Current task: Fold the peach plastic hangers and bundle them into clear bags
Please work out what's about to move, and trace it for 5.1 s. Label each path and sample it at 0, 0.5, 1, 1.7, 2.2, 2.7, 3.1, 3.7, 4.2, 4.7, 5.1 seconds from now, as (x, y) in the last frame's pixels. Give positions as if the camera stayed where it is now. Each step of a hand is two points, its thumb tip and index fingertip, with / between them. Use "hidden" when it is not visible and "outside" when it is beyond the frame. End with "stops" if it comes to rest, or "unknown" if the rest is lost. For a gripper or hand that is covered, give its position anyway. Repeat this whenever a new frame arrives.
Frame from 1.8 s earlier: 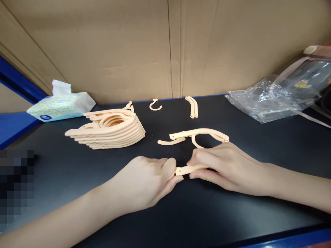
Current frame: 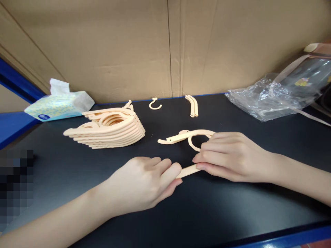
peach folding plastic hanger: (199, 150) (200, 155) (200, 159) (199, 158) (200, 155) (199, 149) (199, 146) (199, 148) (200, 148) (200, 151) (198, 163)
left hand: (180, 177)/(166, 183) (179, 176)/(165, 184) (178, 176)/(165, 184) (181, 181)/(166, 184) (173, 181)/(172, 182) (169, 166)/(182, 168) (165, 168)/(178, 168) (178, 175)/(182, 166) (175, 175)/(181, 173) (175, 175)/(182, 174) (172, 171)/(181, 170)
right hand: (198, 164)/(200, 164) (202, 155)/(204, 158) (200, 145)/(199, 145) (200, 141)/(197, 142) (204, 135)/(198, 135) (205, 129)/(200, 126) (207, 130)/(201, 123) (205, 131)/(200, 123) (205, 133)/(199, 124) (204, 137)/(196, 131) (199, 152)/(190, 147)

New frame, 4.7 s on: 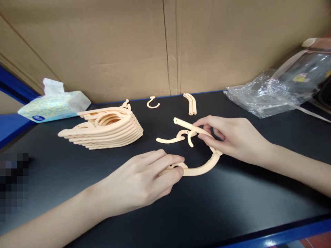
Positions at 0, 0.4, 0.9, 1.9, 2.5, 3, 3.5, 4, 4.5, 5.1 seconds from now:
peach folding plastic hanger: (199, 149) (196, 161) (195, 173) (181, 183) (164, 165) (160, 161) (166, 162) (166, 159) (167, 152) (164, 152)
peach hanger extension arm: (176, 138) (176, 138) (176, 138) (184, 142) (188, 140) (201, 145) (204, 145) (200, 146) (199, 149) (195, 143)
left hand: (174, 174)/(180, 173) (170, 170)/(180, 169) (169, 159)/(178, 160) (178, 166)/(169, 166) (164, 151)/(173, 153) (158, 153)/(170, 156) (155, 159)/(177, 168) (167, 159)/(175, 159) (175, 165)/(175, 153) (175, 163)/(174, 163)
right hand: (202, 135)/(195, 129) (198, 150)/(189, 145) (196, 163)/(187, 157) (203, 141)/(195, 144) (203, 145)/(196, 147) (199, 149)/(198, 148) (205, 146)/(208, 153) (201, 145)/(201, 151) (199, 151)/(200, 154) (203, 142)/(193, 145)

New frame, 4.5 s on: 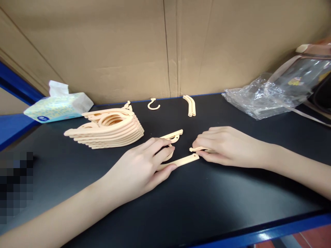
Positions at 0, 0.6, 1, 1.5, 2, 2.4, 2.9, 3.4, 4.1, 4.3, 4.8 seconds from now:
peach hanger extension arm: (197, 149) (194, 143) (194, 149) (198, 151) (195, 147) (197, 151) (196, 152) (194, 151) (192, 149) (193, 149) (195, 150)
left hand: (174, 164)/(174, 152) (174, 162)/(173, 162) (176, 165)/(170, 169) (177, 164)/(176, 163) (176, 164)/(177, 163) (177, 165)/(178, 166) (176, 165)/(179, 165) (177, 166)/(180, 167) (177, 163)/(180, 162) stops
right hand: (197, 150)/(198, 154) (201, 142)/(192, 145) (195, 153)/(189, 151) (197, 154)/(193, 158) (194, 149)/(204, 159) (191, 161)/(202, 162) (191, 160)/(198, 163) (189, 161)/(196, 167) (187, 157)/(197, 159) (187, 157)/(199, 159) (187, 157)/(200, 160)

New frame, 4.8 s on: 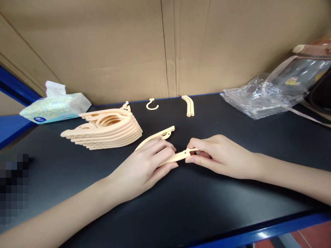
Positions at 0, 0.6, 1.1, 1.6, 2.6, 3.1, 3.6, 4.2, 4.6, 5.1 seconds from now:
peach folding plastic hanger: (160, 150) (160, 151) (160, 151) (160, 151) (161, 152) (160, 151) (160, 151) (162, 150) (166, 146) (167, 144)
peach hanger extension arm: (193, 149) (193, 152) (193, 156) hidden hidden hidden (212, 142) (207, 146) (206, 134) (205, 122)
left hand: (175, 162)/(177, 162) (176, 165)/(175, 165) (176, 167)/(174, 168) (176, 166)/(174, 169) (176, 166)/(173, 170) (175, 166)/(174, 169) (174, 165)/(174, 168) (172, 163)/(177, 158) (179, 168)/(176, 143) (176, 165)/(171, 138)
right hand: (185, 157)/(199, 160) (186, 158)/(196, 161) (187, 161)/(194, 164) (188, 162)/(196, 162) (187, 164)/(195, 163) (188, 162)/(192, 161) (185, 162)/(191, 160) (187, 163)/(195, 161) (196, 144)/(194, 146) (201, 131)/(201, 130)

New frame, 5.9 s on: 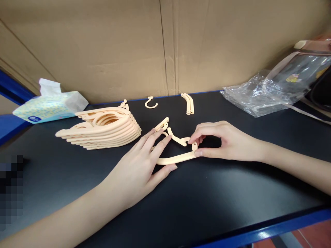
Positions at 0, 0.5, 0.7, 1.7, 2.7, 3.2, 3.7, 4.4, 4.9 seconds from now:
peach folding plastic hanger: (165, 147) (166, 149) (166, 149) (168, 145) (168, 145) (167, 146) (168, 146) (173, 145) (175, 147)
peach hanger extension arm: (182, 141) (181, 147) (180, 149) (181, 146) (184, 148) (188, 149) (189, 147) (189, 143) (188, 144)
left hand: (176, 164)/(171, 137) (176, 167)/(167, 139) (176, 166)/(165, 142) (173, 161)/(168, 149) (173, 162)/(170, 140) (172, 161)/(174, 147) (171, 161)/(172, 144) (169, 160)/(176, 146) (170, 164)/(180, 154)
right hand: (193, 157)/(192, 149) (196, 168)/(197, 157) (196, 164)/(199, 161) (198, 148)/(194, 150) (199, 151)/(189, 146) (202, 152)/(197, 151) (203, 150)/(197, 149) (202, 143)/(193, 143) (200, 141)/(191, 141)

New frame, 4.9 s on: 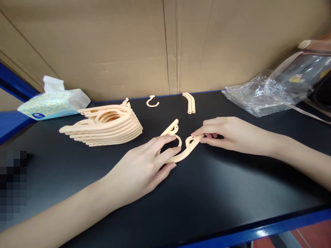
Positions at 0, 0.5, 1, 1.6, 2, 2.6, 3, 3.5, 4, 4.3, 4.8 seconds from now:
peach folding plastic hanger: (176, 145) (178, 149) (181, 150) (184, 153) (180, 154) (195, 158) (195, 160) (192, 158) (189, 156) (185, 159) (188, 164)
peach hanger extension arm: (188, 143) (188, 145) (188, 145) (191, 147) (186, 146) (198, 148) (197, 147) (190, 144) (188, 142) (182, 145) (198, 153)
left hand: (171, 162)/(181, 152) (175, 168)/(186, 156) (170, 158)/(180, 142) (166, 150)/(174, 143) (158, 149)/(175, 141) (171, 156)/(176, 141) (179, 172)/(178, 138) (183, 174)/(177, 143) (180, 171)/(178, 142) (186, 180)/(179, 144) (183, 179)/(186, 145)
right hand: (201, 139)/(191, 139) (201, 140)/(190, 139) (200, 138)/(190, 139) (203, 136)/(192, 137) (210, 140)/(190, 146) (206, 140)/(191, 145) (200, 183)/(185, 154) (200, 182)/(178, 147) (197, 170)/(179, 140) (192, 172)/(178, 146) (218, 168)/(188, 129)

